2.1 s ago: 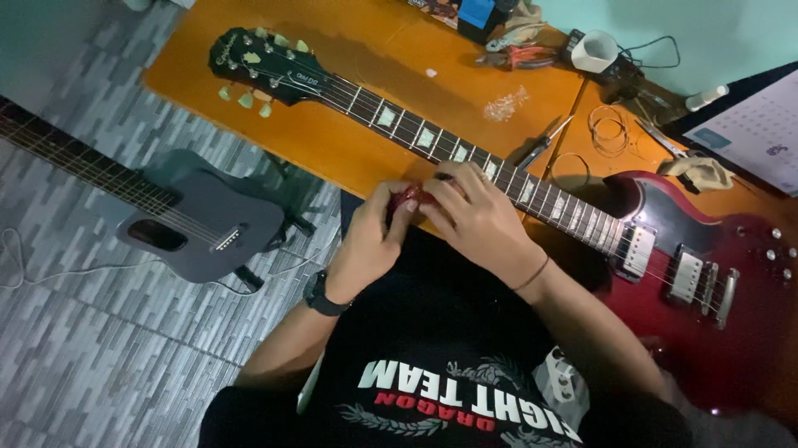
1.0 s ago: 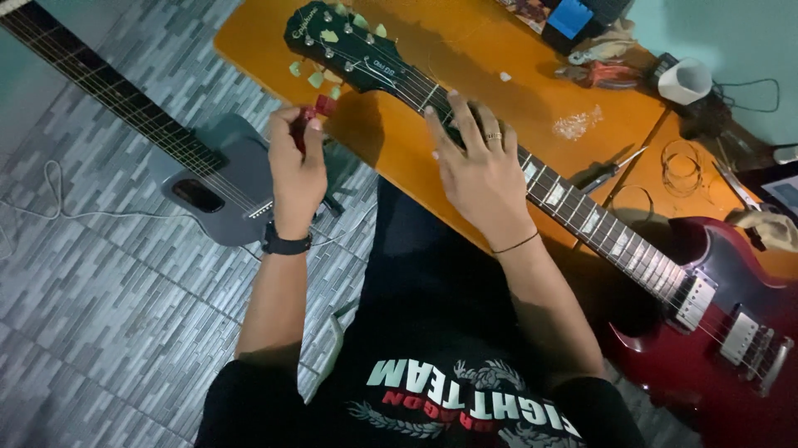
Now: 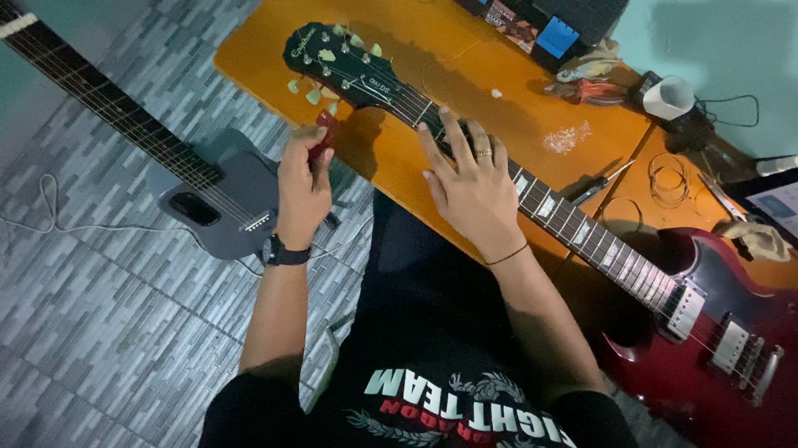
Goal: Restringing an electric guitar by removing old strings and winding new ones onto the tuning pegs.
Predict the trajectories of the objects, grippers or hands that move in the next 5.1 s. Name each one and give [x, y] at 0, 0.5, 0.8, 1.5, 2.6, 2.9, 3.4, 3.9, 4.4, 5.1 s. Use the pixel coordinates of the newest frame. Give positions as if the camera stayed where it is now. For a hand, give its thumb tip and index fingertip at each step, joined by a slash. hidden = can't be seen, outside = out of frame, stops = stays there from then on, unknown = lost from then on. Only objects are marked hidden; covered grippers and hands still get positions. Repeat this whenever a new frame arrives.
red string winder: [323, 132] [336, 119] [332, 120] [332, 121] [330, 119] [331, 116] [322, 114] stops
left hand: [327, 148]/[324, 130] [346, 135]/[348, 123] [335, 143]/[334, 125] [330, 143]/[331, 137] [327, 137]/[323, 123] [324, 122]/[323, 125] [307, 114]/[302, 119] [298, 114]/[297, 116] [291, 114]/[291, 117] [297, 111]/[296, 114]
right hand: [427, 172]/[418, 128] [433, 169]/[417, 132] [452, 168]/[424, 134] [453, 171]/[423, 134] [452, 167]/[424, 139] [449, 162]/[427, 141] [451, 167]/[422, 139] [451, 167]/[427, 145] [450, 168]/[431, 151] [451, 165]/[424, 138]

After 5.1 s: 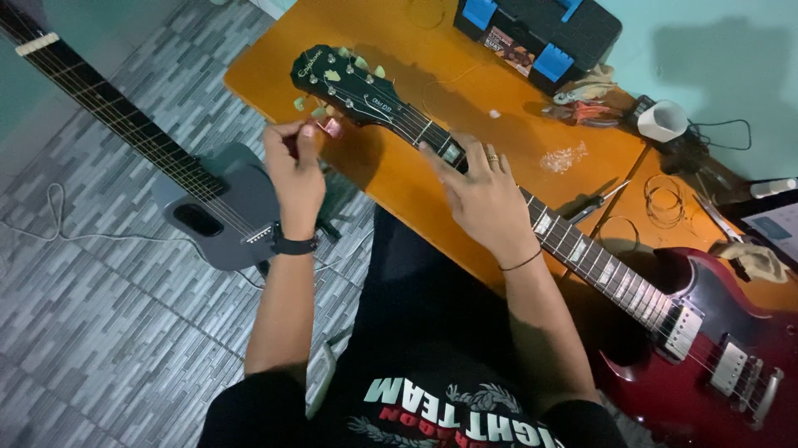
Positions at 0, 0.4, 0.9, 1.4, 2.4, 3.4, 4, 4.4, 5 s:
red string winder: [327, 127] [330, 133] [336, 135] [348, 166] hidden [409, 174] stops
thick old guitar string: hidden hidden hidden hidden hidden [560, 206] [579, 159] [673, 220] [720, 294]
left hand: [302, 127]/[301, 130] [326, 144]/[326, 142] [336, 148]/[335, 145] [347, 176]/[349, 168] [314, 92]/[329, 77] [347, 125]/[349, 126] [482, 173]/[485, 162] [581, 173]/[563, 170] [764, 395]/[792, 401]
right hand: [449, 181]/[423, 155] [449, 184]/[422, 156] [452, 183]/[423, 153] [450, 175]/[423, 152] [387, 125]/[388, 119] [402, 106]/[397, 99] [486, 210]/[485, 181] [768, 414]/outside outside

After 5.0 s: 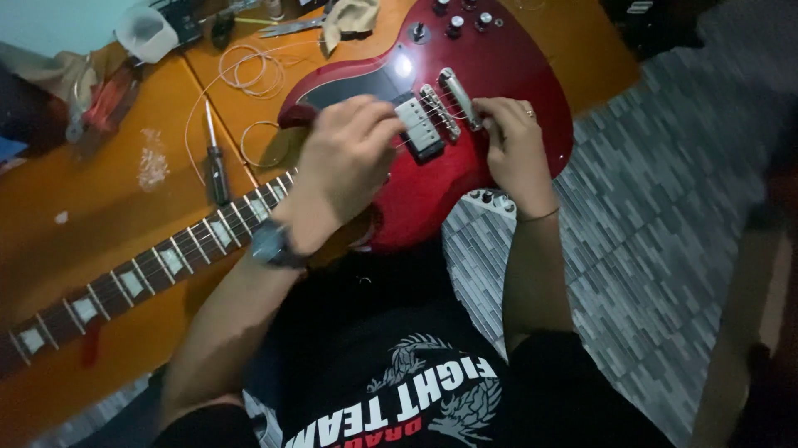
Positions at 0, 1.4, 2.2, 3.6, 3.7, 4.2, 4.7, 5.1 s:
thick old guitar string: [268, 147] [466, 114] [480, 112] [487, 108] [480, 113] [477, 106] [472, 109] [471, 111]
left hand: [395, 146]/[402, 130] [429, 104]/[435, 105] [428, 107]/[433, 111] [451, 122]/[446, 126] [457, 121]/[451, 128] [456, 112]/[459, 119] [449, 119]/[450, 123] [461, 119]/[454, 115]
right hand: [489, 121]/[470, 103] [506, 122]/[491, 101] [498, 115]/[492, 100] [504, 110]/[496, 102] [485, 113]/[482, 111] [482, 98]/[481, 101] [482, 98]/[475, 106] [479, 99]/[475, 107]

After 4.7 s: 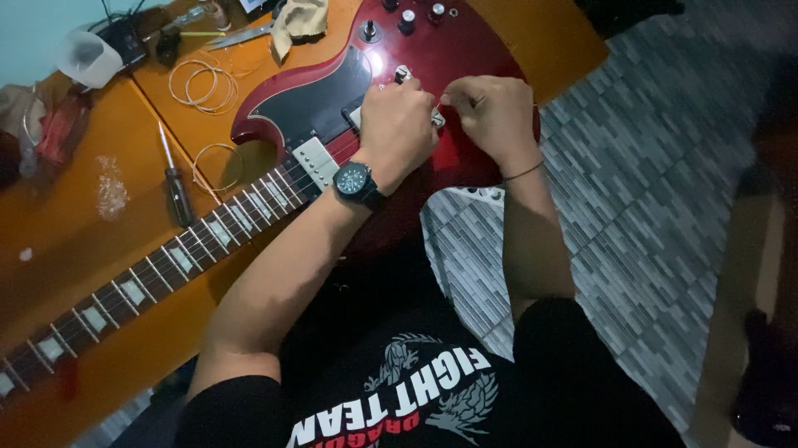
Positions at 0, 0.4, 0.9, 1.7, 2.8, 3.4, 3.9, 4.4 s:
thick old guitar string: [441, 103] [440, 105] [444, 106] [447, 101] [437, 117] outside [100, 130] outside
left hand: [418, 115]/[421, 119] [431, 114]/[423, 110] [438, 150]/[417, 159] [431, 108]/[426, 114] [248, 314]/[287, 311] [7, 321]/[29, 317] [93, 257]/[112, 273] outside
right hand: [450, 91]/[444, 100] [447, 92]/[443, 101] [457, 95]/[446, 101] [453, 94]/[446, 96] outside outside [318, 108]/[269, 72] [155, 92]/[132, 98]

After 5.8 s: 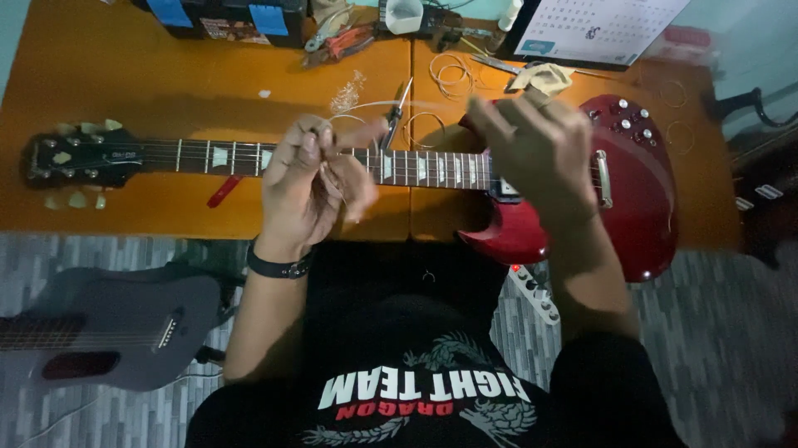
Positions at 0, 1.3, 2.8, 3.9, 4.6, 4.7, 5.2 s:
thick old guitar string: [380, 105] [364, 133] [395, 191] [416, 213] [409, 212] [411, 211] [419, 205]
left hand: [317, 143]/[330, 154] [335, 169]/[355, 170] [384, 182]/[389, 184] [404, 206]/[406, 197] [392, 199]/[395, 188] [397, 200]/[397, 190] [405, 213]/[414, 198]
right hand: [464, 111]/[476, 97] [436, 167]/[425, 157] [410, 171]/[415, 175] [433, 180]/[426, 166] [426, 188]/[418, 183] [421, 184]/[410, 170] [430, 166]/[416, 174]

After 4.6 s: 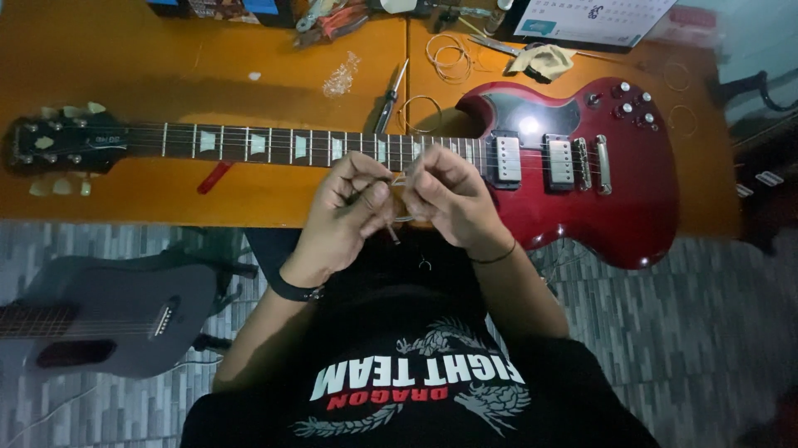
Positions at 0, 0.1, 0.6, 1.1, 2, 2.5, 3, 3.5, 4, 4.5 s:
thick old guitar string: [401, 199] [404, 198] [412, 192] [390, 184] [397, 173] [390, 175] [400, 166] [409, 170] [395, 172] [389, 201]
left hand: [384, 186]/[387, 175] [389, 187]/[389, 176] [398, 200]/[406, 185] [383, 183]/[385, 168] [386, 166]/[386, 179] [376, 157]/[376, 171] [384, 175]/[386, 171] [385, 192]/[386, 202] [390, 187]/[363, 192] [396, 235]/[394, 205]
right hand: [418, 175]/[411, 169] [414, 170]/[402, 155] [423, 152]/[409, 159] [414, 152]/[398, 156] [407, 138]/[409, 136] [408, 164]/[397, 138] [433, 142]/[417, 128] [443, 133]/[435, 132] [425, 149]/[429, 148] [401, 143]/[400, 156]

